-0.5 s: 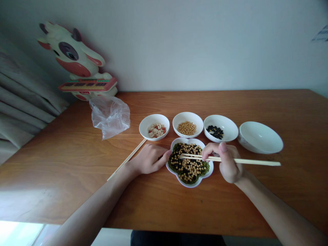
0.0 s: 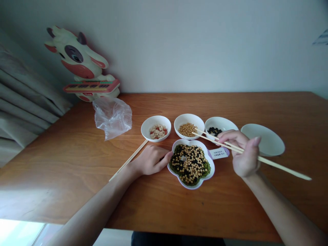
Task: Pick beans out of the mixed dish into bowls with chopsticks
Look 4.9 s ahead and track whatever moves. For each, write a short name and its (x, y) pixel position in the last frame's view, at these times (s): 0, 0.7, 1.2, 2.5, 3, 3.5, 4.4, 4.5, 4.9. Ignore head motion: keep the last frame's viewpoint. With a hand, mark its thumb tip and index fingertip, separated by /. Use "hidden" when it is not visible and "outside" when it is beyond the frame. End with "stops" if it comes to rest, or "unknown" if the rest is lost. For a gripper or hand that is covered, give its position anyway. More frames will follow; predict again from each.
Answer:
pair of wooden chopsticks: (246, 153) (231, 161) (241, 162) (236, 162) (238, 161) (236, 160) (238, 161) (241, 160) (237, 161)
right hand: (260, 139)/(221, 144) (224, 148)/(209, 165) (233, 146)/(211, 164) (225, 149)/(210, 167) (227, 147)/(210, 167) (226, 148)/(210, 167) (228, 147)/(212, 166) (231, 145)/(212, 165) (225, 149)/(210, 167)

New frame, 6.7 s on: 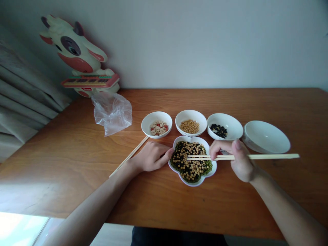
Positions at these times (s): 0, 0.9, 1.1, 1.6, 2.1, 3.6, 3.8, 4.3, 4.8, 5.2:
pair of wooden chopsticks: (243, 157) (247, 147) (251, 137) (260, 150) (256, 152) (259, 162) (265, 162) (255, 156) (263, 163) (263, 172)
right hand: (236, 142)/(213, 163) (222, 141)/(226, 155) (232, 126)/(229, 147) (239, 138)/(232, 161) (243, 137)/(228, 163) (240, 150)/(229, 172) (249, 150)/(231, 170) (245, 142)/(229, 167) (246, 154)/(229, 171) (234, 166)/(228, 174)

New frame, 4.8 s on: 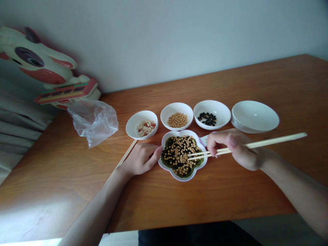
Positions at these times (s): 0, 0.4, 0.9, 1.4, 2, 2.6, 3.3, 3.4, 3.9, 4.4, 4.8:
pair of wooden chopsticks: (247, 146) (248, 156) (249, 153) (244, 148) (250, 156) (248, 157) (235, 142) (236, 142) (238, 150) (235, 145) (244, 148)
right hand: (228, 140)/(218, 159) (218, 154)/(216, 163) (215, 153)/(219, 162) (227, 141)/(215, 159) (227, 153)/(215, 163) (220, 153)/(214, 166) (222, 129)/(212, 155) (222, 127)/(213, 154) (222, 141)/(211, 162) (225, 133)/(211, 157) (230, 137)/(215, 159)

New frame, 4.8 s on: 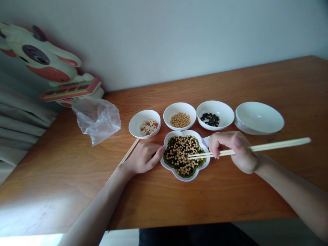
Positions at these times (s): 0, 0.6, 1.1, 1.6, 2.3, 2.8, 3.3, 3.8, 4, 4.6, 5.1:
pair of wooden chopsticks: (249, 149) (244, 150) (243, 150) (259, 144) (239, 153) (237, 150) (233, 156) (232, 154) (246, 149) (257, 134) (243, 145)
right hand: (234, 138)/(218, 159) (229, 140)/(215, 160) (223, 137)/(214, 160) (302, 129)/(235, 143) (233, 144)/(214, 164) (232, 135)/(217, 164) (230, 144)/(212, 168) (225, 141)/(212, 168) (249, 131)/(219, 159) (272, 109)/(227, 128) (234, 132)/(212, 148)

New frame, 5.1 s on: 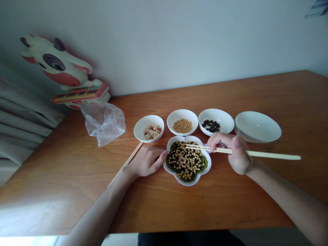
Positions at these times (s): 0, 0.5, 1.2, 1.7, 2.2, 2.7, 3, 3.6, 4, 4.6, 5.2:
pair of wooden chopsticks: (243, 152) (233, 156) (231, 157) (236, 156) (245, 139) (249, 151) (245, 148) (231, 154) (227, 157) (229, 156) (264, 149)
right hand: (234, 139)/(214, 154) (226, 145)/(208, 157) (221, 146)/(207, 157) (227, 145)/(209, 159) (257, 122)/(221, 133) (247, 137)/(217, 150) (233, 135)/(214, 150) (220, 144)/(206, 154) (216, 148)/(204, 156) (216, 146)/(204, 156) (307, 146)/(245, 141)

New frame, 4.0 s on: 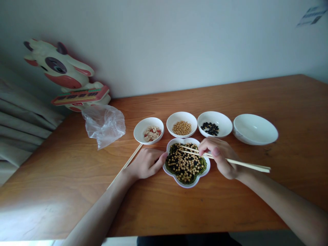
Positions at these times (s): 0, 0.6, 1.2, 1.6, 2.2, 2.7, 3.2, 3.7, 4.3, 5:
pair of wooden chopsticks: (225, 159) (227, 159) (260, 152) (249, 146) (226, 149) (221, 154) (222, 154) (221, 155) (228, 155) (249, 146)
right hand: (215, 151)/(203, 159) (214, 148)/(203, 159) (301, 149)/(242, 144) (258, 129)/(222, 138) (225, 134)/(204, 154) (216, 142)/(202, 159) (219, 142)/(204, 158) (213, 144)/(203, 160) (223, 141)/(206, 158) (262, 128)/(223, 137)

